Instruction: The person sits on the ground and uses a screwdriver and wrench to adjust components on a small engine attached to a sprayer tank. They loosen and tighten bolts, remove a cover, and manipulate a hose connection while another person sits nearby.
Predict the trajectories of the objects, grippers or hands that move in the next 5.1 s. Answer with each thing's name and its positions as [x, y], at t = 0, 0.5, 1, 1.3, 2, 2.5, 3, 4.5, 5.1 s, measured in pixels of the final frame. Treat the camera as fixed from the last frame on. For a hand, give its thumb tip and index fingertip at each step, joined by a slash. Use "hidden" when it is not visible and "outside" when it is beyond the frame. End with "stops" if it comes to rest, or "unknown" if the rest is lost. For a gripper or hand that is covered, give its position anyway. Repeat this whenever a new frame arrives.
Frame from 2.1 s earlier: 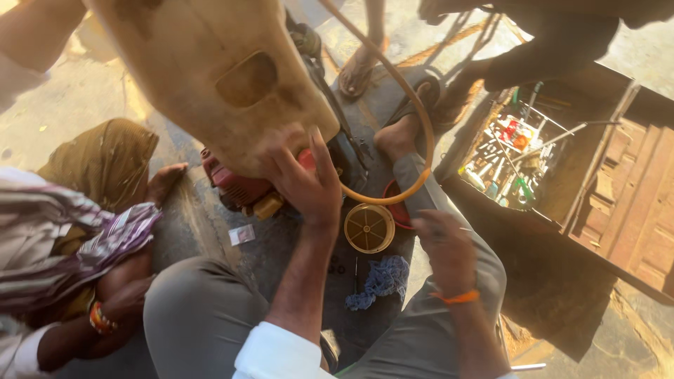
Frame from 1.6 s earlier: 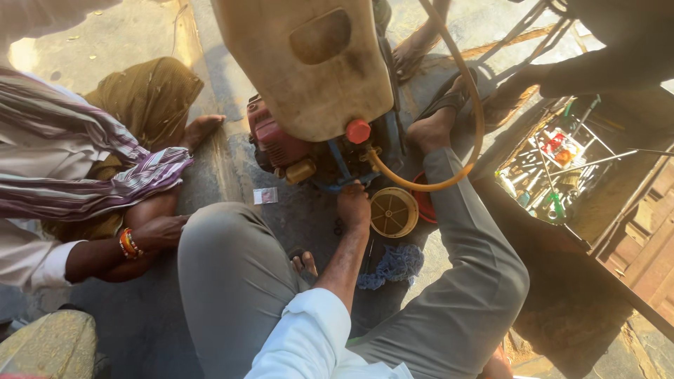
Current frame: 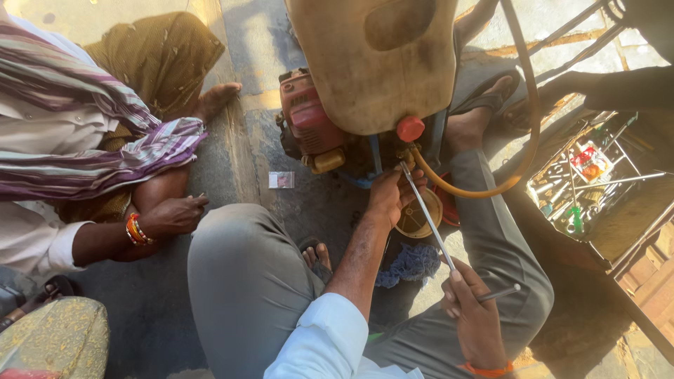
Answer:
steel T-handle socket wrench: [440, 242] [434, 235] [429, 228] [448, 247] [455, 251] [457, 250] [467, 253] [488, 243] [483, 240]
left hand: [399, 166]/[410, 168] [402, 163]/[407, 163] [409, 169]/[424, 180] [427, 185]/[446, 200] [426, 185]/[450, 207] [426, 181]/[451, 205] [424, 182]/[452, 206] [430, 178]/[474, 201] [427, 181]/[469, 201]
right hand: [454, 273]/[442, 256] [452, 256]/[431, 247] [435, 256]/[431, 251] [473, 276]/[512, 252] [457, 312]/[463, 304] [488, 305]/[521, 278] [481, 304]/[496, 277] [490, 279]/[510, 256] [493, 278]/[501, 259]

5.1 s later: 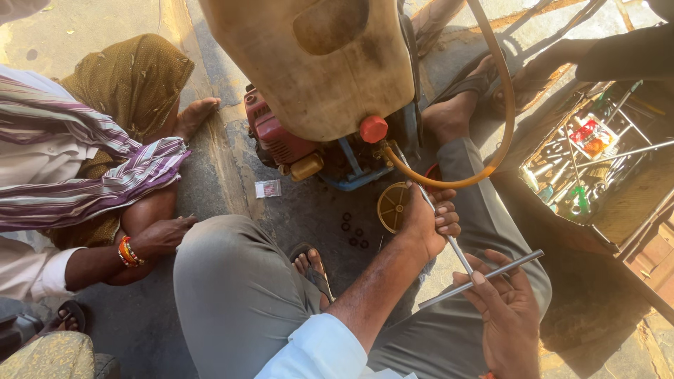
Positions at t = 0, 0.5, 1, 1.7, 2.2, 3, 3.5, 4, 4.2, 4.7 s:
right hand: [479, 277]/[488, 255] [479, 279]/[484, 258] [482, 280]/[482, 260] [447, 324]/[438, 286] [491, 300]/[505, 256] [459, 318]/[467, 287] [462, 326]/[463, 288] [463, 332]/[469, 288] [479, 317]/[495, 283] [496, 307]/[514, 263]

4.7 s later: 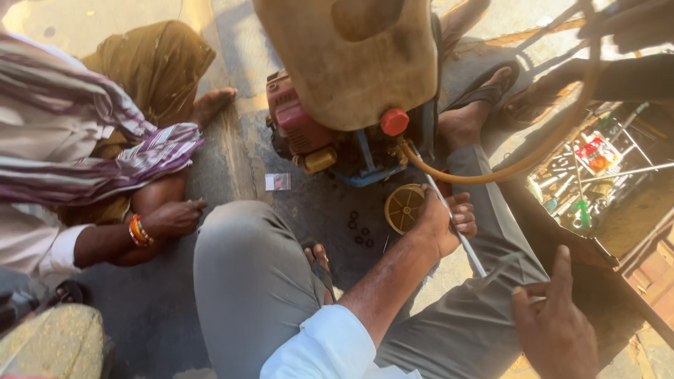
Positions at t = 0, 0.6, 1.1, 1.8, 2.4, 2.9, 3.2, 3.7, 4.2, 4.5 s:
steel T-handle socket wrench: [464, 242] [468, 240] [471, 240] [459, 235] [458, 236] [451, 235] [445, 236] [459, 233] [456, 232] [448, 235]
left hand: [422, 184]/[465, 198] [425, 182]/[467, 195] [426, 180]/[465, 196] [446, 192]/[463, 201] [391, 153]/[399, 163] [394, 154]/[407, 159] [398, 155]/[402, 161] [395, 155]/[402, 160] stops
right hand: [503, 303]/[522, 263] [541, 300]/[592, 268] [487, 311]/[488, 302] [474, 221]/[459, 224] [446, 218]/[445, 226] [445, 223]/[453, 230] [443, 225]/[434, 236] [440, 219]/[444, 229] [442, 214]/[449, 227] [438, 216]/[438, 228]

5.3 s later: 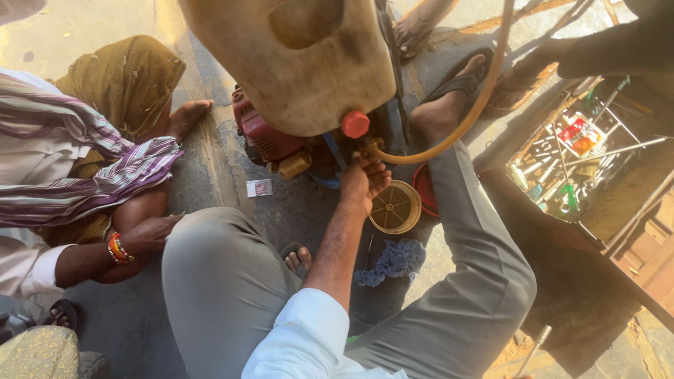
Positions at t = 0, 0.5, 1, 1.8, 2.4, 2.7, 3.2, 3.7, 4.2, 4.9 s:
left hand: [356, 155]/[374, 161] [357, 152]/[368, 161] [354, 152]/[373, 163] [362, 161]/[374, 170] [379, 203]/[372, 211] [380, 164]/[338, 152] [365, 158]/[342, 154] [358, 153]/[320, 145] [357, 155]/[332, 150] [350, 150]/[331, 144]
right hand: [551, 315]/[554, 329] [545, 253]/[546, 255] [374, 136]/[381, 142] [390, 157]/[391, 165] [391, 211]/[389, 206] [373, 250]/[371, 241] [369, 252]/[372, 242] [363, 248]/[373, 236] [361, 244]/[370, 234] [360, 232]/[366, 224]

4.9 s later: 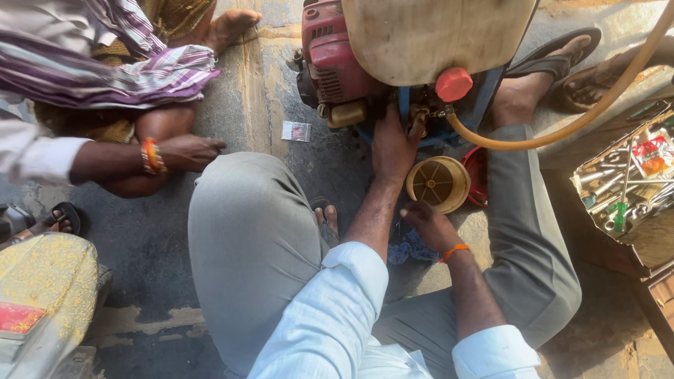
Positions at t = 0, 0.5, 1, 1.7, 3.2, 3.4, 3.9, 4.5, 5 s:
orange hose with metal valve head: [609, 97] [609, 97] [609, 97] [602, 95] [611, 119] [626, 132] [643, 134] [632, 92] [632, 32]
left hand: [423, 121]/[401, 108] [413, 117]/[395, 99] [424, 120]/[395, 116] [415, 114]/[391, 99] [412, 115]/[396, 94] [416, 115]/[397, 107] [413, 137]/[427, 158] [445, 136]/[480, 178] [429, 132]/[467, 166]
right hand: [404, 211]/[408, 204] [457, 140]/[454, 138] [477, 175]/[472, 175] [445, 108]/[453, 99] [435, 132]/[439, 122] [435, 152]/[458, 125] [446, 196]/[466, 151] [461, 220]/[450, 175] [539, 162]/[522, 137]

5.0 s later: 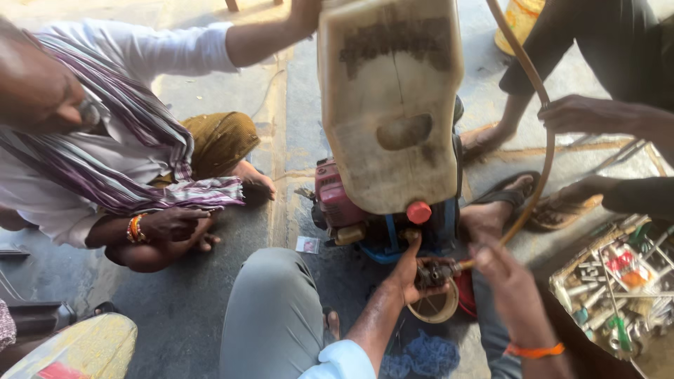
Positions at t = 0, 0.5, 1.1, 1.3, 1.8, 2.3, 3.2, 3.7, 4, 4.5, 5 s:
orange hose with metal valve head: [548, 163] [536, 176] [511, 181] [508, 154] [487, 189] [480, 203] [479, 201] [477, 180] [476, 191] [486, 201] [481, 184]
left hand: [413, 233]/[449, 262] [405, 233]/[443, 257] [432, 267]/[443, 275] [435, 273]/[452, 283] [433, 255]/[444, 269] [442, 250]/[459, 269] [443, 232]/[459, 251] [435, 232]/[440, 251] [438, 240]/[439, 252] [455, 232]/[456, 251] [440, 229]/[445, 249]
right hand: [479, 253]/[474, 236] [558, 233]/[487, 221] [460, 278]/[451, 275] [456, 276]/[451, 273] [441, 308]/[442, 314] [423, 343]/[426, 340] outside outside outside outside outside

